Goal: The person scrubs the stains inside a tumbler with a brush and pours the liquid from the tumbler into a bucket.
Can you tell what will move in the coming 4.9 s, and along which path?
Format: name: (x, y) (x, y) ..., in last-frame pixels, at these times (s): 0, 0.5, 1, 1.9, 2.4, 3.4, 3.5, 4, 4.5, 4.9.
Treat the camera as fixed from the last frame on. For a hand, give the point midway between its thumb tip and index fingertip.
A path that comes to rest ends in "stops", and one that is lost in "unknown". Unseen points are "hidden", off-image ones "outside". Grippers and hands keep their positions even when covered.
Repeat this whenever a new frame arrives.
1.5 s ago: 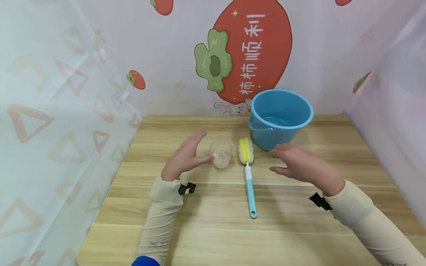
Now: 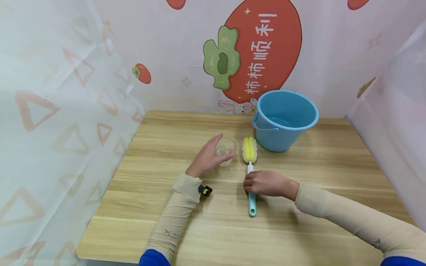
yellow sponge brush with light blue handle: (251, 174) (249, 156) (252, 125) (232, 114) (232, 120) (227, 133) (228, 130) (227, 122) (225, 130) (228, 121)
right hand: (248, 188) (243, 165) (248, 123) (227, 106) (226, 114) (220, 132) (220, 129) (219, 117) (218, 128) (220, 115)

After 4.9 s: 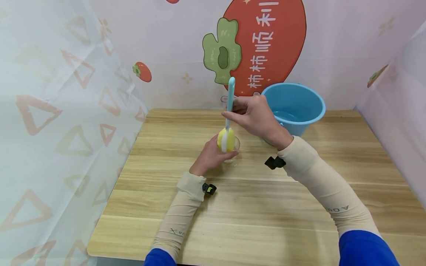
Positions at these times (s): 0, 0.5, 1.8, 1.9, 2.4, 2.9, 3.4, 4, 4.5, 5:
yellow sponge brush with light blue handle: (228, 117) (227, 127) (232, 118) (232, 119) (233, 123) (231, 121) (230, 119) (227, 126) (225, 122) (225, 121)
right hand: (220, 112) (219, 124) (224, 114) (224, 116) (226, 121) (224, 117) (221, 113) (219, 122) (217, 119) (217, 118)

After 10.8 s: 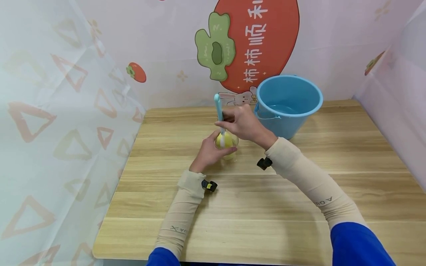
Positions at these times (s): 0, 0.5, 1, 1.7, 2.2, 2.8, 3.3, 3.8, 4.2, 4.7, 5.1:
yellow sponge brush with light blue handle: (222, 125) (222, 118) (227, 124) (223, 119) (221, 120) (226, 118) (228, 119) (222, 122) (228, 119) (222, 117) (223, 125)
right hand: (214, 123) (214, 116) (219, 124) (214, 118) (214, 119) (217, 115) (218, 117) (214, 120) (219, 117) (213, 114) (215, 125)

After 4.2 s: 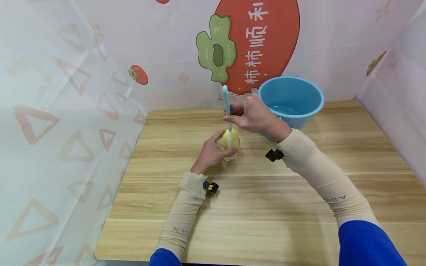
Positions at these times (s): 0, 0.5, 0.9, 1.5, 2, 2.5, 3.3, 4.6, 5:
right hand: (220, 119) (215, 116) (216, 127) (219, 121) (219, 115) (219, 127) (223, 126) (224, 113) (223, 124)

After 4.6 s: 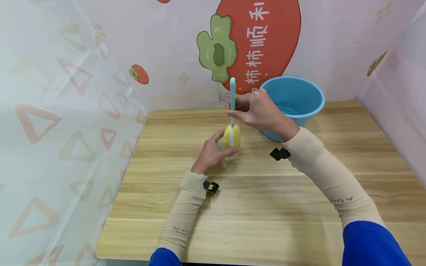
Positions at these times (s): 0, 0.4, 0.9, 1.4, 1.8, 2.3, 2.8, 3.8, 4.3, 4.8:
yellow sponge brush with light blue handle: (233, 116) (231, 124) (228, 116) (229, 120) (227, 120) (226, 115) (225, 124) (224, 122) (224, 125) (225, 117)
right hand: (225, 113) (223, 123) (220, 114) (221, 117) (219, 118) (217, 111) (217, 121) (216, 120) (216, 123) (215, 115)

